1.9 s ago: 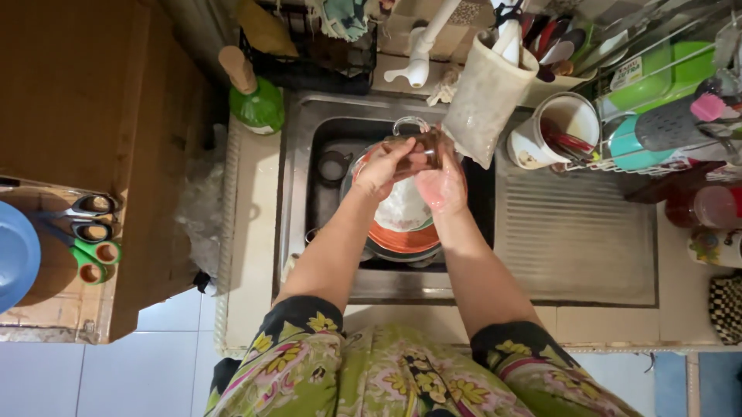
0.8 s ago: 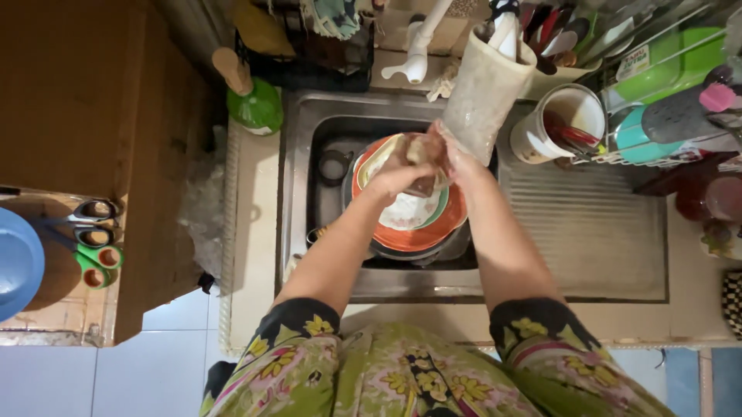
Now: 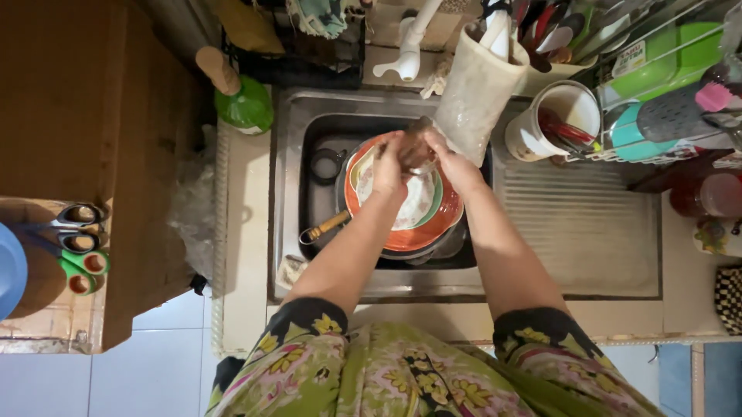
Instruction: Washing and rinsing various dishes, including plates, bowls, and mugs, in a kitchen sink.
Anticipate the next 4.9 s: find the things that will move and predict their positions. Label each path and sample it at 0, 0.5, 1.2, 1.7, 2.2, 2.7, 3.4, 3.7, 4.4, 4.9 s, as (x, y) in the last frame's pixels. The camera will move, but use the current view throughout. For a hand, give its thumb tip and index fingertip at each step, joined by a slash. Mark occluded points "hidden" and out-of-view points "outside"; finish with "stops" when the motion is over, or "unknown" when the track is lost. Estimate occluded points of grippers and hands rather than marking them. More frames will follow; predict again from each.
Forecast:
brown glass mug: (416, 147) (415, 151) (410, 158) (408, 169) (428, 146) (402, 158) (418, 200) (435, 216) (627, 193) (619, 194)
brown glass mug: (326, 166) (326, 166) (325, 170) (331, 170) (326, 183) (320, 196) (371, 183) (414, 193) (459, 188) (462, 172)
left hand: (398, 135)/(400, 133) (393, 137)/(408, 144) (334, 190)/(333, 181) (338, 191)/(335, 184) (354, 215)/(331, 201) (346, 224)/(327, 212) (367, 197)/(364, 184) (403, 190)/(398, 183) (440, 185)/(441, 178) (448, 169)/(452, 158)
right hand: (432, 139)/(425, 135) (424, 139)/(430, 129) (429, 142)/(430, 131) (444, 152)/(424, 149) (462, 144)/(463, 136) (417, 142)/(421, 121) (449, 178)/(427, 174) (472, 201)/(447, 190) (640, 180)/(679, 177) (551, 182)/(571, 166)

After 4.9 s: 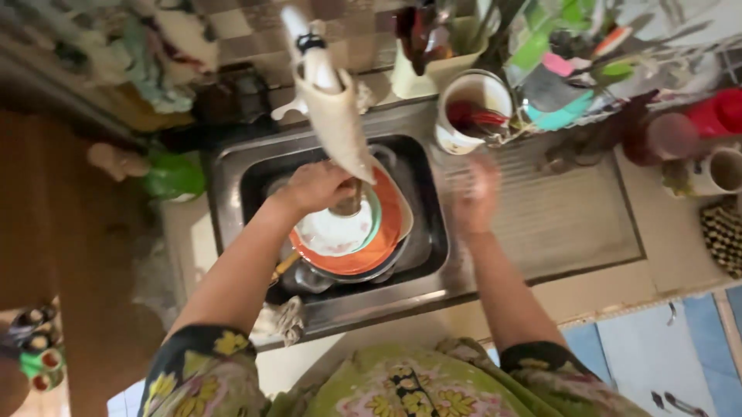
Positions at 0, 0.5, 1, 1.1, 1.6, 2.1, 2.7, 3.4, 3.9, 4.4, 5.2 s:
brown glass mug: (345, 198) (338, 193) (326, 174) (332, 183) (334, 199) (343, 190) (345, 201) (335, 181) (338, 197) (325, 190) (331, 199)
left hand: (350, 194)/(352, 182) (339, 199)/(349, 186) (326, 180)/(307, 155) (317, 169)/(322, 165) (336, 162)/(344, 170) (318, 174)/(332, 176) (343, 204)/(338, 185) (354, 196)/(315, 173) (319, 198)/(340, 202) (322, 198)/(303, 194) (307, 167)/(324, 166)
right hand: (460, 178)/(471, 158) (351, 163)/(351, 154) (347, 158)/(344, 148) (351, 172)/(348, 161) (357, 197)/(342, 190) (365, 172)/(355, 166) (353, 164)/(346, 166) (335, 158)/(338, 157) (348, 169)/(350, 162) (345, 169)/(349, 170) (334, 170)/(339, 165)

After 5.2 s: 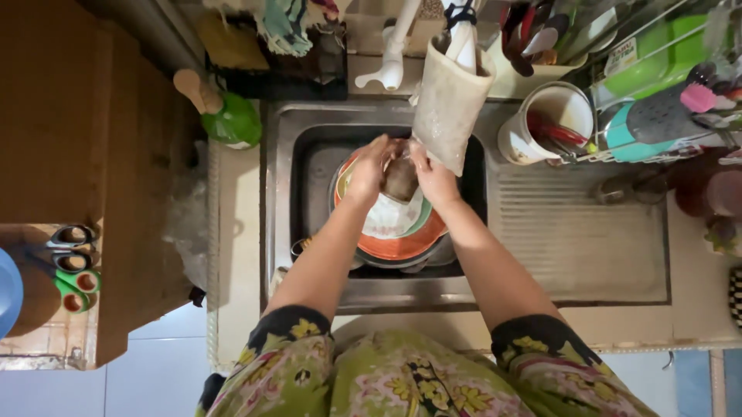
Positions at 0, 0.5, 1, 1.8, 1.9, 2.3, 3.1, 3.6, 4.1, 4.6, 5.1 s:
brown glass mug: (400, 175) (402, 163) (405, 167) (402, 163) (407, 164) (422, 185) (396, 165) (405, 183) (410, 228) (574, 198) (615, 175)
small white floral saucer: (391, 206) (391, 206) (391, 206) (391, 206) (391, 206) (391, 206) (393, 211) (396, 206) (471, 216) (547, 197) (565, 170)
left hand: (383, 138)/(398, 140) (376, 157)/(396, 152) (393, 149)/(393, 144) (371, 151)/(380, 144) (387, 139)/(397, 138) (429, 143)/(423, 142) (365, 181)/(352, 168) (358, 169)/(353, 159) (411, 165)/(411, 160) (446, 171)/(451, 148) (439, 158)/(435, 128)
right hand: (414, 146)/(416, 142) (413, 159)/(414, 156) (415, 139)/(401, 142) (425, 155)/(416, 150) (434, 162)/(419, 154) (444, 181)/(433, 167) (413, 153)/(411, 145) (440, 174)/(419, 169) (448, 208)/(419, 204) (622, 203)/(626, 191) (612, 170)/(652, 164)

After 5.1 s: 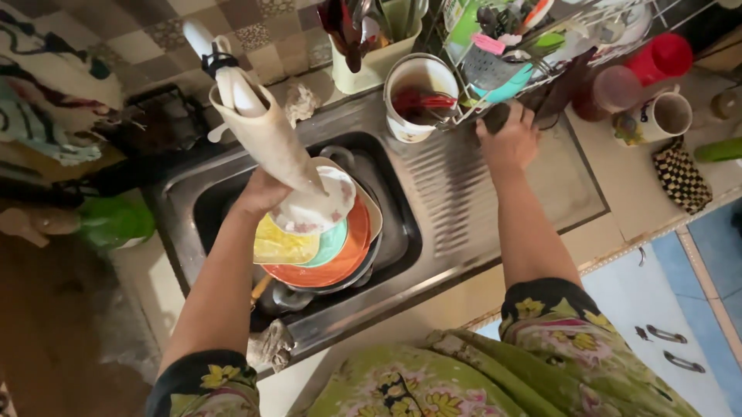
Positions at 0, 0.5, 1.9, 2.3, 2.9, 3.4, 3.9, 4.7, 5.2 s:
small white floral saucer: (315, 200) (314, 195) (287, 215) (342, 181) (299, 212) (328, 222) (295, 211) (273, 200) (283, 212)
left hand: (308, 184)/(296, 155) (300, 176)/(289, 161) (277, 193)/(277, 192) (299, 182)/(307, 174) (288, 187)/(271, 163) (307, 171)/(314, 163) (271, 194)/(286, 192) (269, 208)/(274, 209) (270, 187)/(256, 172)
right hand: (479, 123)/(509, 103) (484, 131)/(498, 121) (310, 193)/(311, 189) (375, 180)/(387, 168) (308, 199)/(305, 189) (352, 188)/(356, 175) (314, 174)/(314, 163) (305, 195)/(306, 189) (306, 181)/(305, 170)

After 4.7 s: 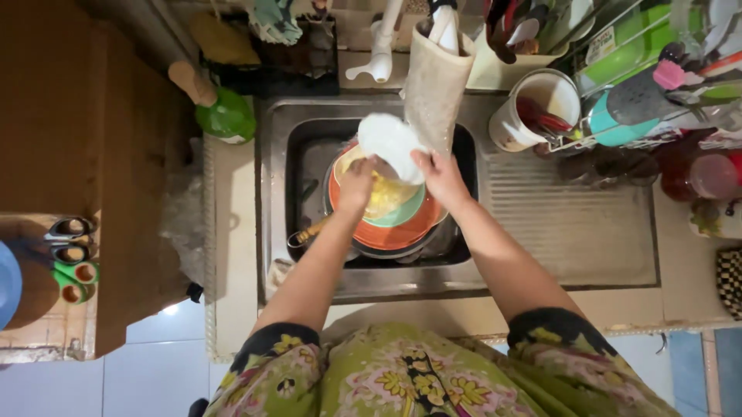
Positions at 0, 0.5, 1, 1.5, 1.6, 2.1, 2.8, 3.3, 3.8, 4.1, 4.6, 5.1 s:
small white floral saucer: (392, 148) (402, 161) (376, 154) (407, 171) (396, 171) (392, 163) (430, 182) (577, 235) (608, 268) (611, 266) (622, 267) (597, 268)
yellow square plastic dish: (383, 189) (383, 189) (383, 189) (383, 189) (383, 189) (383, 189) (399, 173) (475, 173) (521, 172) (536, 174) (482, 166) (407, 171)
left hand: (372, 157)/(367, 161) (392, 136)/(382, 118) (336, 148)/(346, 149) (373, 138)/(384, 145) (369, 134)/(385, 136) (373, 156)/(365, 146) (366, 147)/(356, 131) (399, 133)/(394, 126) (439, 126)/(434, 113) (442, 128)/(439, 121) (407, 135)/(408, 125) (370, 178)/(367, 164)
right hand: (415, 156)/(413, 152) (418, 144)/(418, 135) (386, 121)/(386, 116) (419, 174)/(415, 164) (410, 191)/(412, 178) (421, 194)/(410, 188) (441, 197)/(440, 192) (592, 259)/(601, 256) (639, 287)/(629, 282) (619, 272)/(631, 293) (608, 240)/(639, 246) (399, 147)/(402, 130)

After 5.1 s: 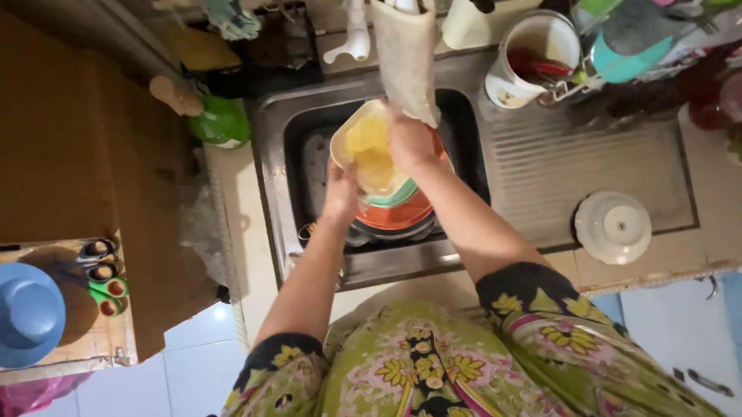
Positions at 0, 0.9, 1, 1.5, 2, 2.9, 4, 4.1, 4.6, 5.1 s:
yellow square plastic dish: (372, 151) (216, 144) (132, 149) (278, 132) (268, 127) (320, 148) (307, 162) (303, 166) (333, 162) (507, 160)
left hand: (359, 164)/(357, 151) (332, 135)/(327, 134) (320, 121)/(321, 121) (400, 130)/(395, 102) (393, 114)/(390, 96) (363, 180)/(360, 167) (345, 183)/(340, 166) (343, 179)/(346, 168) (350, 162)/(355, 154) (377, 165)/(373, 143)
right hand: (387, 129)/(389, 111) (352, 183)/(343, 157) (358, 181)/(354, 158) (410, 108)/(401, 104) (401, 112)/(399, 101) (394, 136)/(397, 132) (416, 188)/(404, 179) (416, 184)/(404, 179) (435, 165)/(432, 164) (535, 166)/(539, 148)

